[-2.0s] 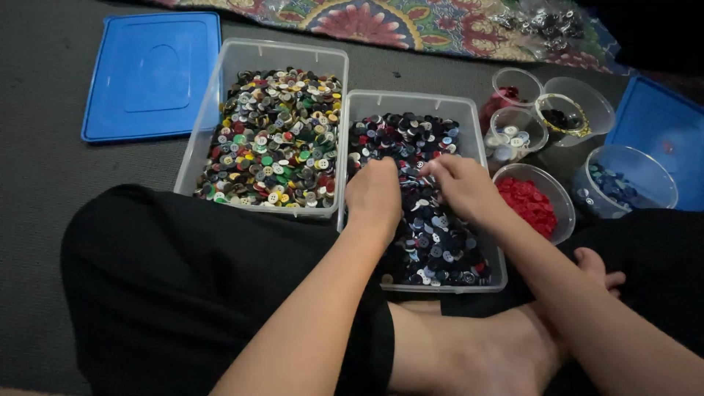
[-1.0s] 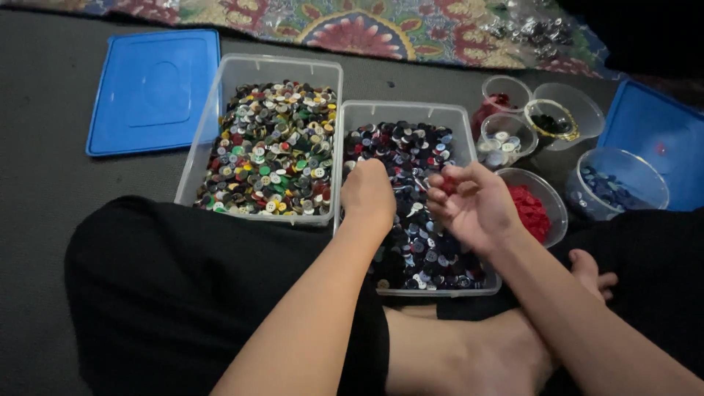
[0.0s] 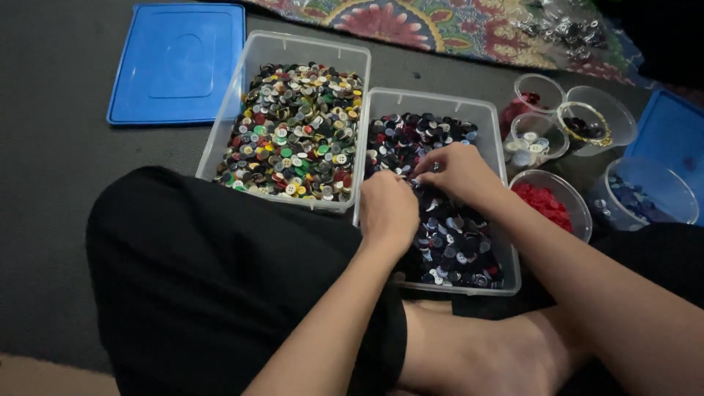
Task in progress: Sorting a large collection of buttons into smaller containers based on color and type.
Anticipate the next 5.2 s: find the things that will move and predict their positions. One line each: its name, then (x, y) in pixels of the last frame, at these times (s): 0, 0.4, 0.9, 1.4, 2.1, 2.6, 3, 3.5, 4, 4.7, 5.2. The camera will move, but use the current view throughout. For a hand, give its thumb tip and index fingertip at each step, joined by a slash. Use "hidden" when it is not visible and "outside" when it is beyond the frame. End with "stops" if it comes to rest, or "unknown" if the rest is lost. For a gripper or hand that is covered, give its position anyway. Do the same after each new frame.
handful of red buttons: hidden hidden hidden hidden (444, 179) hidden hidden hidden hidden hidden (482, 142)
left hand: (392, 179)/(400, 188) (394, 187)/(397, 188) (398, 179)/(400, 184) (392, 178)/(397, 178) (408, 187)/(412, 192) (413, 196)/(415, 207) (390, 165)/(401, 182) (399, 169)/(416, 184) (420, 176)/(421, 178) (398, 163)/(411, 167) (407, 172)/(420, 181)
right hand: (425, 183)/(420, 172) (411, 178)/(415, 175) (424, 166)/(423, 171) (453, 138)/(448, 139) (432, 195)/(430, 188) (423, 187)/(423, 181) (438, 174)/(432, 158) (418, 191)/(421, 188) (425, 171)/(443, 183) (417, 195)/(416, 187) (486, 131)/(480, 138)

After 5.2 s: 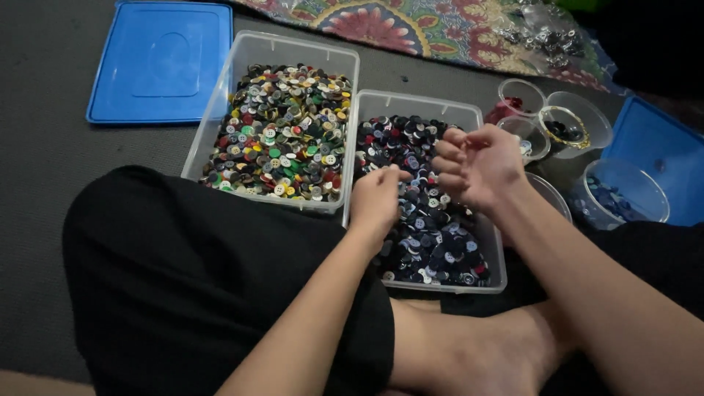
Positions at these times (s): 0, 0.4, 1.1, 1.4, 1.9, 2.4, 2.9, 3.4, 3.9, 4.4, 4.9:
handful of red buttons: (466, 143) hidden hidden hidden hidden hidden hidden hidden hidden (448, 154) hidden
left hand: (394, 172)/(407, 182) (400, 186)/(406, 183) (409, 183)/(413, 189) (392, 163)/(395, 179) (406, 192)/(405, 206) (395, 212)/(392, 223) (392, 205)/(389, 222) (393, 206)/(391, 217) (426, 176)/(426, 185) (403, 179)/(413, 177) (410, 182)/(415, 184)
right hand: (471, 132)/(465, 139) (446, 141)/(453, 162) (411, 166)/(414, 161) (445, 129)/(465, 146) (492, 129)/(484, 138) (438, 169)/(437, 170) (437, 181)/(430, 173) (433, 177)/(434, 175) (442, 151)/(451, 170) (448, 148)/(432, 157) (459, 136)/(461, 159)

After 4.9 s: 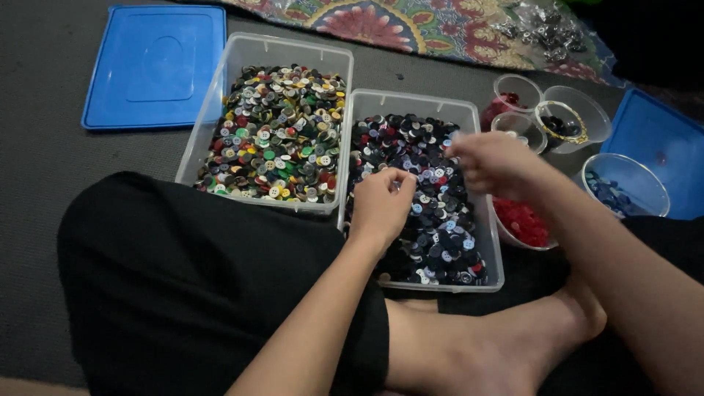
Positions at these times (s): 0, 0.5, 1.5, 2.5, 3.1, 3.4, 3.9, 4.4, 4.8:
handful of red buttons: hidden hidden (462, 154) hidden hidden hidden (511, 229) hidden hidden
left hand: (407, 181)/(413, 182) (394, 183)/(401, 188) (405, 175)/(410, 180) (433, 179)/(426, 193) (397, 256)/(390, 240) (365, 211)/(364, 206) (356, 204)/(358, 207) (360, 206)/(365, 207) (345, 204)/(350, 212)
right hand: (456, 134)/(458, 157) (445, 179)/(452, 178) (472, 148)/(461, 156) (456, 172)/(450, 184) (486, 273)/(486, 266) (478, 277)/(482, 273) (503, 205)/(503, 220) (462, 195)/(443, 219) (382, 211)/(377, 202)

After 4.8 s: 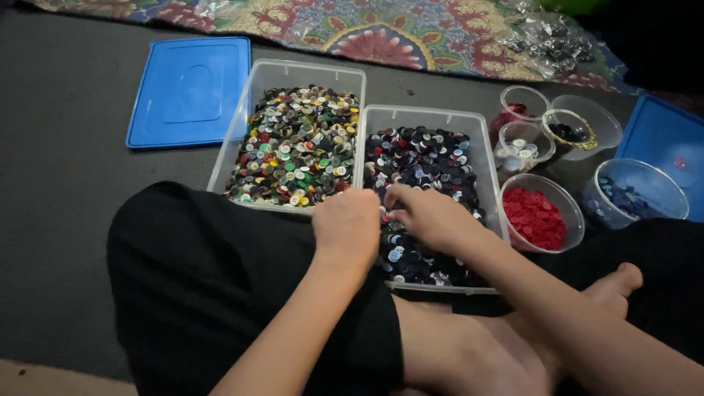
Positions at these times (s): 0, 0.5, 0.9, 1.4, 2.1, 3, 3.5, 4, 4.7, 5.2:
left hand: (358, 210)/(363, 218) (377, 222)/(380, 222) (395, 216)/(395, 211) (344, 167)/(345, 176) (353, 229)/(356, 233) (379, 223)/(376, 230) (355, 179)/(363, 202) (374, 230)/(380, 241) (356, 232)/(368, 237) (352, 244)/(360, 255)
right hand: (394, 216)/(389, 208) (401, 227)/(400, 222) (454, 187)/(457, 197) (387, 221)/(385, 219) (402, 223)/(405, 222) (401, 228)/(400, 244) (398, 263)/(377, 240) (437, 209)/(434, 208) (461, 204)/(454, 219) (444, 255)/(436, 245)

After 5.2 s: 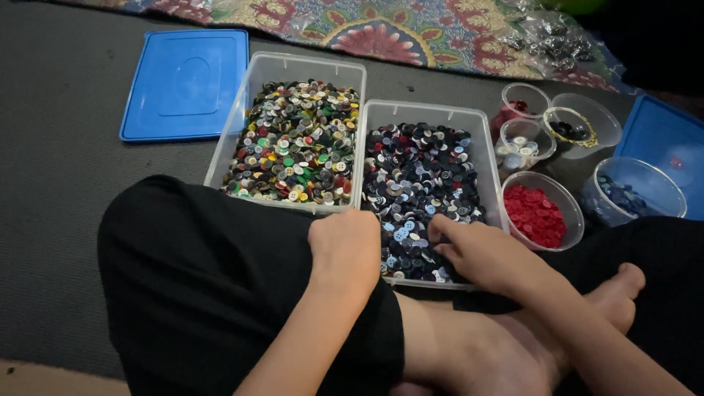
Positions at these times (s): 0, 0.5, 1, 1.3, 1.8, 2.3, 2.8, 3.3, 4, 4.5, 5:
handful of red buttons: hidden hidden (468, 194) (508, 198) hidden hidden hidden hidden hidden hidden (506, 156)
handful of dark red buttons: hidden hidden hidden (378, 218) (391, 214) (403, 210) hidden hidden hidden hidden (412, 204)
left hand: (350, 238)/(358, 248) (371, 245)/(377, 248) (408, 215)/(403, 219) (375, 183)/(387, 193) (385, 240)/(387, 249) (395, 204)/(385, 235) (365, 159)/(361, 186) (372, 173)/(372, 197) (384, 233)/(386, 241) (380, 238)/(379, 241) (410, 188)/(425, 202)
right hand: (443, 249)/(435, 239) (457, 206)/(454, 225) (477, 189)/(475, 199) (499, 172)/(502, 196) (435, 204)/(444, 238) (413, 258)/(403, 265) (409, 215)/(409, 236) (391, 259)/(385, 255) (425, 224)/(418, 212) (415, 228)/(420, 224) (503, 157)/(489, 161)

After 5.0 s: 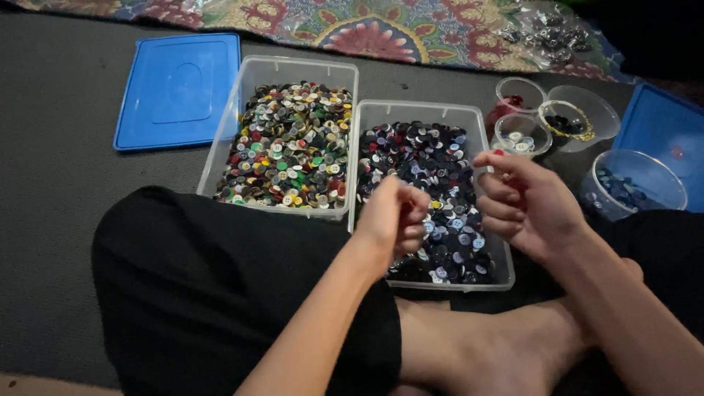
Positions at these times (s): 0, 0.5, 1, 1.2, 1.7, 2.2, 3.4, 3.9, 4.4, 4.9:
handful of red buttons: (499, 155) (563, 186) hidden hidden hidden hidden hidden hidden hidden hidden
left hand: (404, 189)/(418, 204) (482, 228)/(482, 220) (440, 177)/(441, 190) (392, 172)/(397, 194) (368, 169)/(390, 180) (384, 173)/(407, 181) (405, 188)/(410, 185) (397, 190)/(406, 190) (385, 164)/(390, 170) (391, 164)/(390, 168)
right hand: (496, 157)/(482, 160) (568, 157)/(542, 153) (511, 180)/(487, 175) (457, 196)/(454, 192) (442, 179)/(429, 176) (454, 201)/(463, 196) (458, 185)/(460, 181) (432, 185)/(433, 184) (402, 169)/(407, 158) (406, 164)/(409, 157)

